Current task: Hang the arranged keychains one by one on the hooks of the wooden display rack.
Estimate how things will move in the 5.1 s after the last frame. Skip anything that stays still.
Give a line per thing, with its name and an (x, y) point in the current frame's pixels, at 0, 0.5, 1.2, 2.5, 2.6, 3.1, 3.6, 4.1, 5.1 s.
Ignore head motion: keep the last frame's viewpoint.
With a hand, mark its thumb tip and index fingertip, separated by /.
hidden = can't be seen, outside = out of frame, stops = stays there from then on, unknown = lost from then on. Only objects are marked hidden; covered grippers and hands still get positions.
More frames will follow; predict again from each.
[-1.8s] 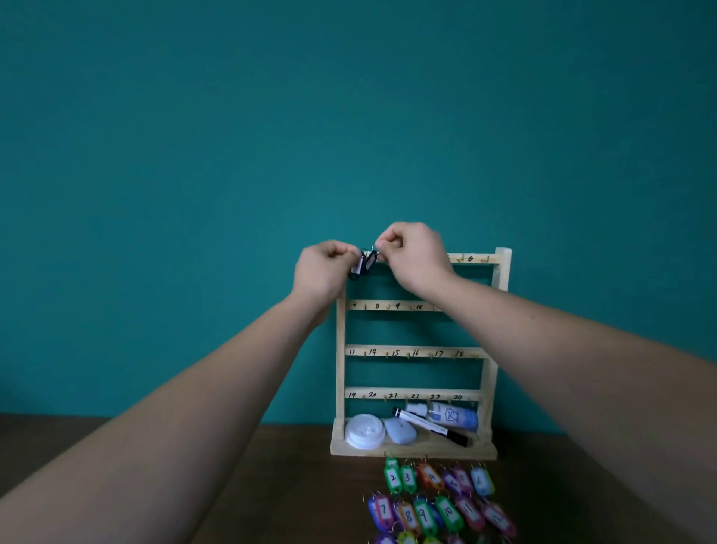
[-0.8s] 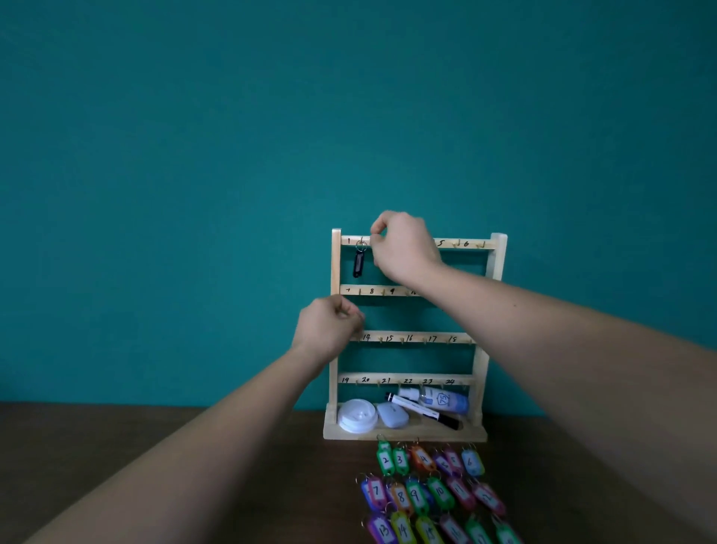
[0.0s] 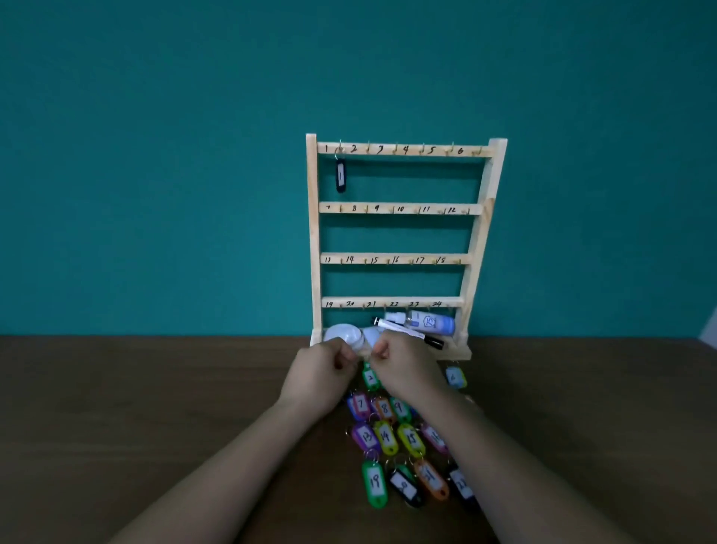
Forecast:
green keychain tag numbered 2: (371, 378) (371, 378) (359, 374) (335, 384) (341, 376) (344, 304) (360, 203) (366, 156) (368, 176)
green keychain tag numbered 2: (367, 367) (367, 367) (365, 372) (381, 388) (381, 385) (381, 259) (381, 157) (378, 152) hidden
left hand: (350, 358)/(351, 362) (349, 368)/(351, 368) (342, 373)/(351, 368) (329, 368)/(328, 361) (332, 361)/(328, 352) (338, 289)/(336, 278) (353, 188)/(349, 175) (362, 138)/(355, 128) (368, 138)/(364, 144)
right hand: (373, 352)/(374, 359) (370, 373)/(378, 377) (368, 371)/(373, 382) (372, 371)/(371, 371) (371, 367)/(371, 366) (378, 242)/(377, 239) (382, 135)/(379, 135) (382, 127)/(376, 129) (399, 220)/(391, 211)

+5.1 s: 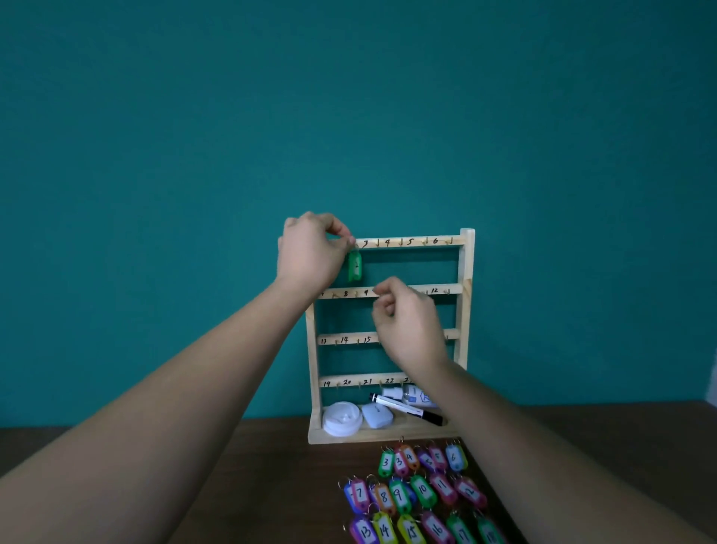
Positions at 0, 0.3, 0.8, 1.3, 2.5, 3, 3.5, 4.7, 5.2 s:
green keychain tag numbered 3: (385, 463) (385, 463) (385, 463) (385, 463) (355, 462) (350, 447) (345, 436) (349, 446) (350, 409)
pink keychain tag numbered 3: (400, 462) (400, 462) (400, 462) (400, 462) (400, 462) (392, 458) (382, 442) (391, 397) (386, 347)
left hand: (351, 237)/(349, 243) (342, 299)/(345, 300) (339, 441)/(342, 443) (348, 460)/(357, 454) (349, 461)/(343, 458) (334, 443)/(343, 444) (343, 449)/(340, 433) (357, 426)/(353, 421) (359, 392)/(355, 386)
right hand: (384, 304)/(377, 295) (385, 356)/(377, 352) (388, 432)/(383, 431) (389, 454)/(373, 452) (402, 444)/(390, 436) (389, 456)/(398, 456) (381, 440)/(386, 435) (391, 381)/(392, 372) (385, 246)/(387, 241)

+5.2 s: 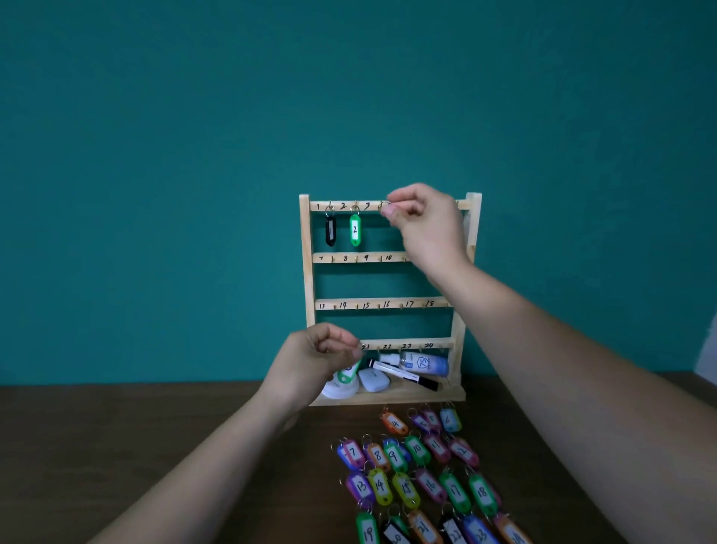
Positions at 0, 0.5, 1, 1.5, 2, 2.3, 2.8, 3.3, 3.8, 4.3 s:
green keychain tag numbered 3: (348, 371) (346, 368) (360, 243) (371, 238) (382, 232) stops
pink keychain tag numbered 3: (385, 313) (381, 269) (377, 228) stops
red keychain tag numbered 4: hidden hidden hidden hidden hidden hidden hidden (381, 416) (373, 402) (365, 400)
orange keychain tag numbered 4: (394, 423) (394, 423) (394, 423) (394, 423) (394, 423) (394, 423) (388, 419) (383, 416) (377, 406) (368, 404)
left hand: (358, 355)/(354, 349) (356, 350)/(354, 343) (372, 226)/(372, 220) (373, 206)/(379, 204) (372, 267)/(370, 255) (363, 369)/(365, 366) (349, 415)/(353, 413) (346, 416)/(350, 415) (349, 416)/(353, 420) (352, 389)/(360, 397)
right hand: (388, 207)/(391, 203) (391, 207)/(386, 205) (403, 253)/(404, 244) (411, 318)/(405, 323) (408, 344)/(404, 340) (396, 386)/(394, 385) (385, 411)/(390, 404) (378, 419)/(375, 406) (367, 403)/(371, 394) (360, 393)/(360, 384)

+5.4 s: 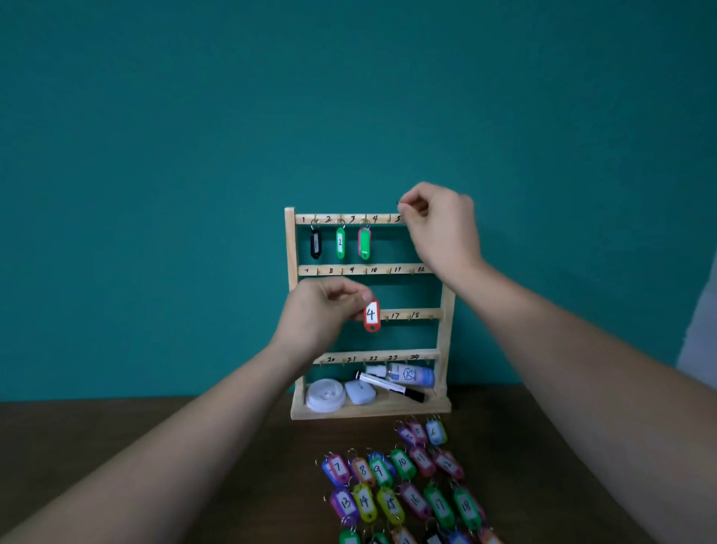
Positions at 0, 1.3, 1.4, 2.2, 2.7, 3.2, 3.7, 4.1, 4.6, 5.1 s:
red keychain tag numbered 4: (372, 315) (388, 239) stops
purple keychain tag numbered 5: (407, 435) (407, 435) (407, 435) (407, 435) (407, 435) (404, 430) (406, 424) (407, 415) (372, 410) (344, 408)
pink keychain tag numbered 5: (418, 433) (418, 433) (418, 433) hidden hidden hidden hidden hidden hidden (346, 412)
left hand: (369, 295)/(370, 301) (393, 206)/(391, 216) (391, 206)/(390, 217) (361, 385)/(366, 383) (331, 427)/(343, 426) (339, 433)/(350, 432) (336, 431)/(348, 428) (337, 431)/(350, 428) (346, 426)/(354, 430) (334, 406)/(348, 414)
right hand: (404, 206)/(402, 210) (421, 253)/(416, 245) (424, 259)/(417, 250) (410, 408)/(409, 405) (402, 421)/(415, 419) (407, 416)/(403, 413) (403, 422)/(404, 415) (407, 411)/(405, 414) (377, 404)/(371, 400) (344, 416)/(336, 401)

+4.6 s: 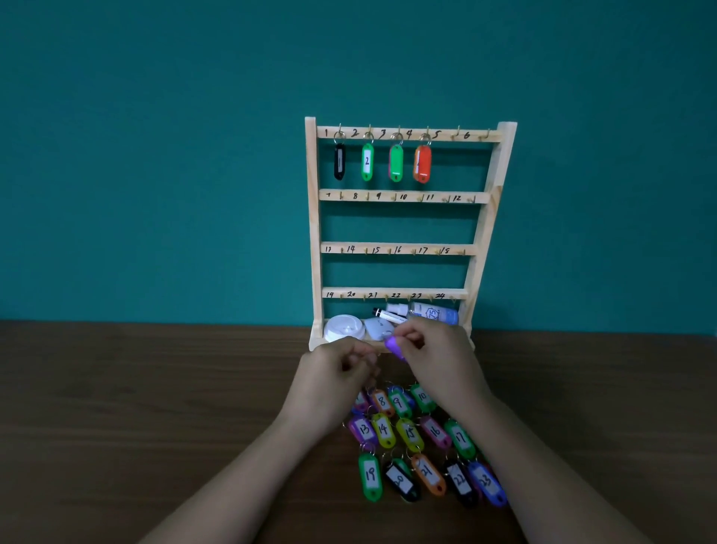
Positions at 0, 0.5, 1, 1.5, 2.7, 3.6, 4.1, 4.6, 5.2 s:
purple keychain tag numbered 5: (394, 345) (366, 341) (361, 334) (376, 310) (455, 157) (450, 164) stops
pink keychain tag numbered 5: hidden (370, 343) (365, 345) (398, 318) (465, 153) hidden hidden hidden hidden
light blue keychain tag numbered 6: (461, 371) (461, 371) (461, 371) (461, 371) (461, 371) (461, 371) (461, 371) (458, 366) (444, 354)
left hand: (367, 359)/(376, 362) (356, 338)/(370, 346) (352, 327)/(369, 326) (366, 307)/(369, 317) (449, 120)/(449, 120) (434, 146)/(443, 150) (366, 332)/(374, 333) (349, 365)/(357, 366) (370, 376)/(376, 376)
right hand: (399, 340)/(394, 335) (366, 348)/(357, 333) (372, 330)/(366, 320) (404, 300)/(413, 293) (476, 128)/(473, 122) (496, 209)/(492, 203) (456, 340)/(459, 349) (449, 367)/(465, 376) (440, 357)/(446, 352)

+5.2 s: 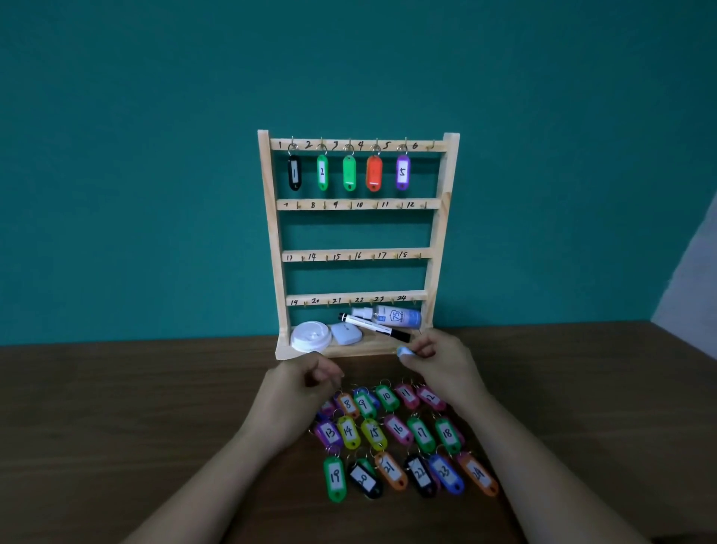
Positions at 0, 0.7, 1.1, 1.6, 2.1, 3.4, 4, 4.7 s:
light blue keychain tag numbered 6: (406, 353) (353, 360) (362, 373) (405, 284) (437, 171) (429, 174) (429, 174) hidden
yellow keychain tag numbered 6: hidden (352, 375) (350, 378) (365, 327) (409, 203) (438, 161) (439, 164) (445, 166)
left hand: (334, 380)/(339, 380) (341, 361)/(347, 361) (344, 358)/(347, 364) (360, 306)/(367, 304) (408, 181)/(408, 186) (435, 132)/(427, 143) (436, 144)/(425, 144) (404, 181)/(401, 170)
right hand: (403, 357)/(408, 351) (346, 365)/(350, 357) (352, 352)/(351, 357) (409, 265)/(401, 276) (441, 151)/(440, 164) (468, 172)/(461, 182) (462, 209)/(454, 216) (421, 236)/(417, 245)

